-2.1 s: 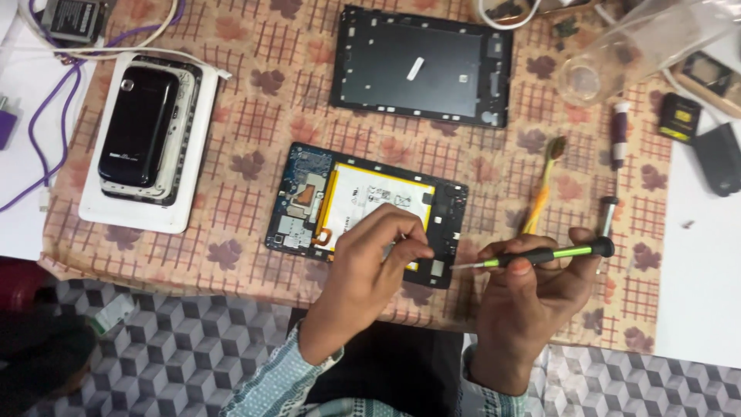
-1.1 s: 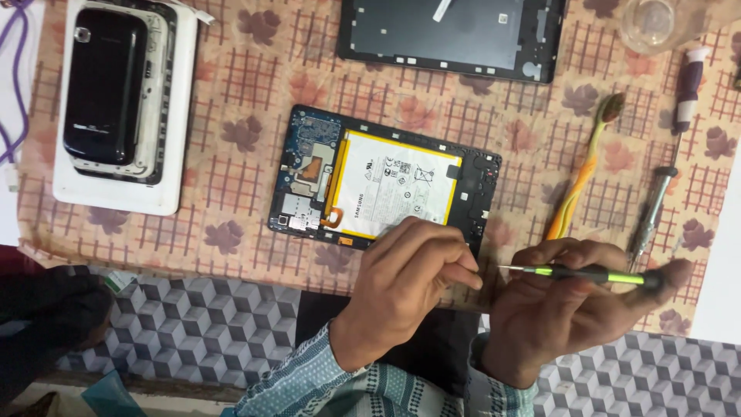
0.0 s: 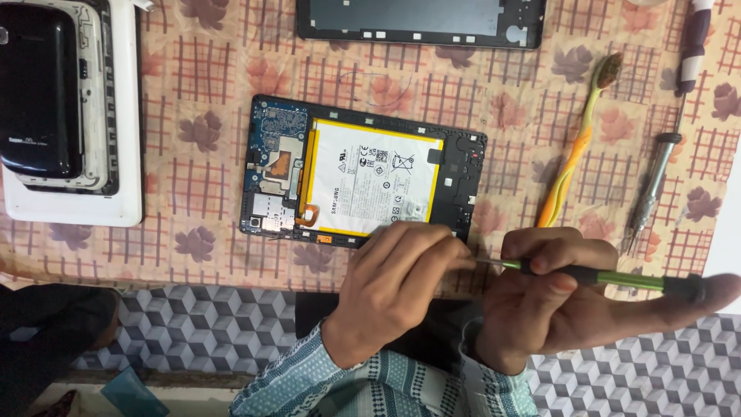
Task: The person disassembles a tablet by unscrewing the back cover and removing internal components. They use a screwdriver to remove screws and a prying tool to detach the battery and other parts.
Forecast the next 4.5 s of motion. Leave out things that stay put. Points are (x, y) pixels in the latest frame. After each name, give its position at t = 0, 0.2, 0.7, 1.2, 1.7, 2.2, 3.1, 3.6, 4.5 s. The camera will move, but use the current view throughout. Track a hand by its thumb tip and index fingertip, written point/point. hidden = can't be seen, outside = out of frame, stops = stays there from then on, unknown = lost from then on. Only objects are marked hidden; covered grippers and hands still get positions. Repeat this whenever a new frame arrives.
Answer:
green and black screwdriver: (591, 276) (580, 277) (501, 245) (501, 248) (515, 247) (516, 247) (513, 248) (513, 250) (499, 257)
left hand: (464, 257)/(453, 242) (443, 247)/(439, 228) (396, 224)/(406, 204) (401, 226)/(402, 206) (414, 247)/(405, 211) (420, 243)/(413, 223) (412, 236)/(407, 223) stops
right hand: (569, 267)/(694, 299) (552, 255)/(697, 296) (466, 236)/(488, 231) (464, 234)/(487, 237) (485, 234)/(507, 236) (488, 236)/(507, 238) (479, 234)/(503, 238) (481, 235)/(504, 242) (464, 235)/(553, 267)

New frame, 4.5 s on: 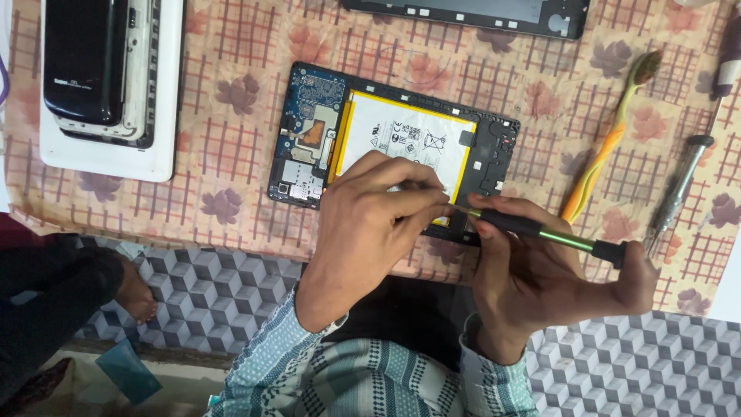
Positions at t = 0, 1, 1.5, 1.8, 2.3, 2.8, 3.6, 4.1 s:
green and black screwdriver: (537, 231) (598, 220) (600, 215) (596, 213) (561, 173) (601, 228) (580, 177) (563, 184)
left hand: (442, 208)/(442, 193) (451, 214)/(444, 183) (468, 288)/(458, 234) (464, 282)/(459, 236) (454, 267)/(453, 233) (453, 260)/(452, 234) stops
right hand: (496, 209)/(602, 240) (567, 207)/(688, 247) (572, 208)/(737, 237) (572, 212)/(731, 235) (555, 185)/(629, 158) (563, 239)/(570, 203) (536, 193)/(659, 154) (529, 194)/(651, 168)

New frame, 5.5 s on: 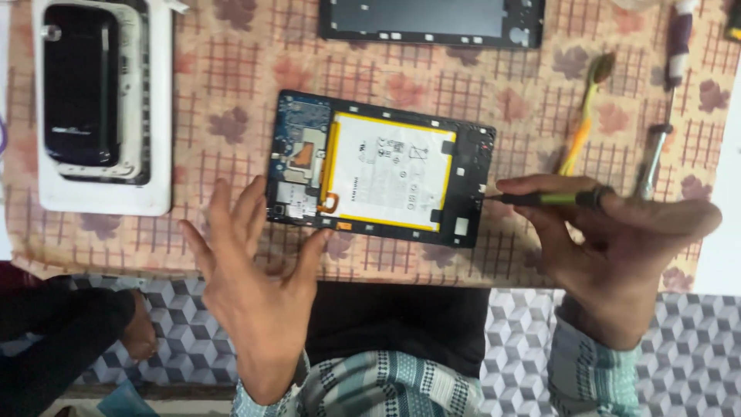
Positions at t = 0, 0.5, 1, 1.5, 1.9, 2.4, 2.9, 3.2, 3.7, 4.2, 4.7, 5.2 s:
green and black screwdriver: (551, 199) (593, 205) (676, 142) (624, 110) (624, 110) (624, 110) (624, 110) (624, 110) (648, 94) (582, 272) (682, 271) (589, 257)
yellow and orange toothbrush: (582, 125) (582, 125) (582, 125) (606, 116) (545, 161) (473, 214) (559, 153) (594, 162) stops
opened tablet with exposed battery: (380, 169) (390, 171) (414, 168) (453, 158) (497, 156) stops
black tablet back cover: (431, 19) (431, 19) (431, 19) (431, 19) (431, 19) (431, 19) (431, 19) (431, 19) (431, 19) outside (387, 36) (387, 36)
left hand: (325, 233)/(219, 175) (335, 237)/(230, 180) (365, 256)/(285, 199) (406, 275)/(357, 213) (449, 297)/(442, 253) (414, 232)/(374, 155) (412, 227)/(384, 169) (417, 224)/(385, 172) (423, 230)/(415, 187) (458, 184)/(406, 42) (412, 259)/(346, 160) (411, 270)/(379, 192)
right hand: (525, 208)/(643, 166) (565, 203)/(671, 210) (667, 137)/outside (596, 160)/(659, 95) (633, 184)/(651, 160) (494, 250)/(485, 217) (562, 182)/(572, 157) (665, 173)/(674, 161) (633, 125)/(691, 56) (558, 286)/(560, 256) (635, 271)/(661, 246) (564, 255)/outside

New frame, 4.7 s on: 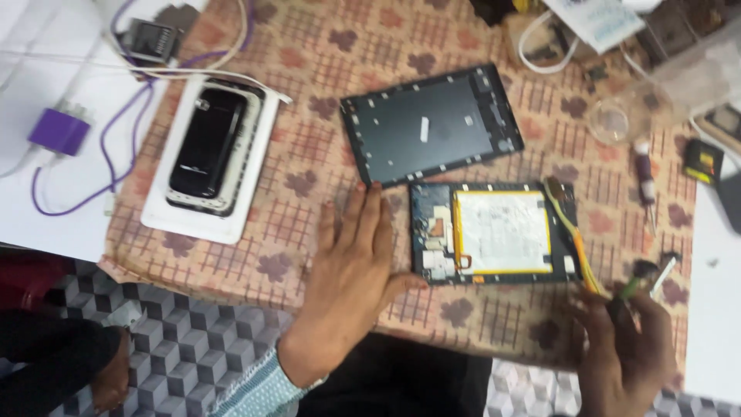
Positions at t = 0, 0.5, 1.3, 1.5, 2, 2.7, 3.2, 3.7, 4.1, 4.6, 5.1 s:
green and black screwdriver: (623, 299) (542, 261) (459, 241) (459, 238) (456, 239) (442, 225) (442, 220) (444, 224) (443, 228) (450, 264) (436, 245)
left hand: (424, 283)/(382, 206) (422, 298)/(400, 236) (405, 279)/(402, 255) (406, 280)/(404, 258) (405, 281)/(403, 259) (404, 282)/(402, 261) (404, 282)/(402, 261) (403, 282)/(403, 261) (403, 283)/(401, 262) (402, 290)/(403, 264) (399, 283)/(401, 261)
right hand: (600, 316)/(615, 296) (533, 278)/(649, 270) (463, 260)/(515, 236) (461, 259)/(512, 233) (462, 259)/(508, 233) (435, 257)/(480, 216) (436, 247)/(486, 205) (437, 249)/(490, 215) (435, 252)/(496, 215) (464, 282)/(439, 253) (437, 273)/(453, 240)

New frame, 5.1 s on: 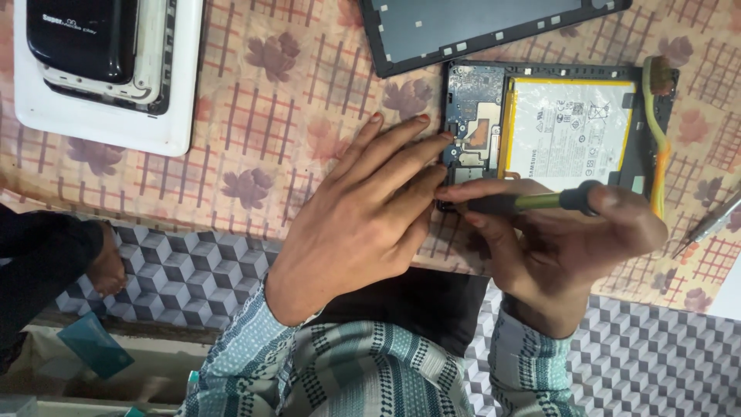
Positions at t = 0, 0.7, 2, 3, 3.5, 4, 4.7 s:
green and black screwdriver: (523, 203) (524, 211) (554, 213) (553, 204) (552, 217) (534, 232) (539, 219)
left hand: (428, 211)/(434, 178) (427, 211)/(439, 175) (439, 224)/(438, 204) (436, 220)/(440, 171) (441, 222)/(435, 198) (442, 224)/(428, 214) (440, 222)/(435, 208)
right hand: (487, 209)/(546, 187) (467, 211)/(585, 197) (498, 203)/(638, 200) (497, 208)/(621, 194) (490, 206)/(619, 195) (474, 228)/(613, 232) (477, 220)/(607, 225)

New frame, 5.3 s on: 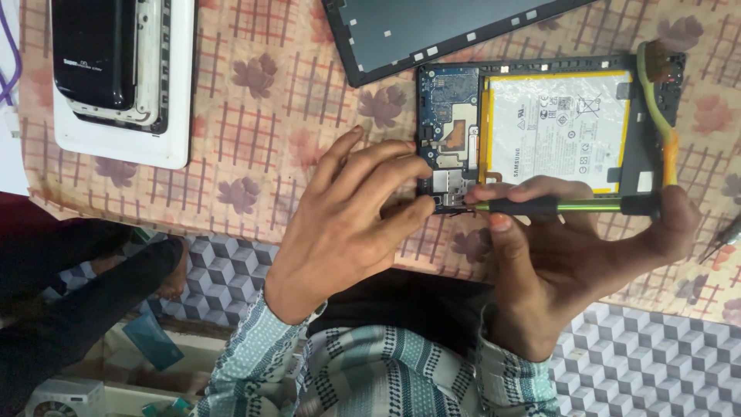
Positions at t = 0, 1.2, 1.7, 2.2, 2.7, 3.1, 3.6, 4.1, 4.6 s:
green and black screwdriver: (556, 205) (526, 203) (525, 206) (514, 223) (481, 225) (465, 222) (490, 212) (588, 202) (586, 209)
left hand: (414, 219)/(423, 207) (404, 214)/(422, 198) (417, 211)/(442, 193) (411, 216)/(443, 205) (402, 218)/(441, 191) (412, 223)/(419, 138) (420, 220)/(418, 138) (421, 219)/(434, 162) (417, 224)/(438, 204)
right hand: (504, 213)/(666, 210) (484, 206)/(600, 188) (495, 207)/(606, 191) (472, 227)/(560, 204) (445, 230)/(523, 215) (436, 227)/(502, 198) (451, 223)/(538, 193) (533, 208)/(716, 192) (534, 215)/(694, 189)

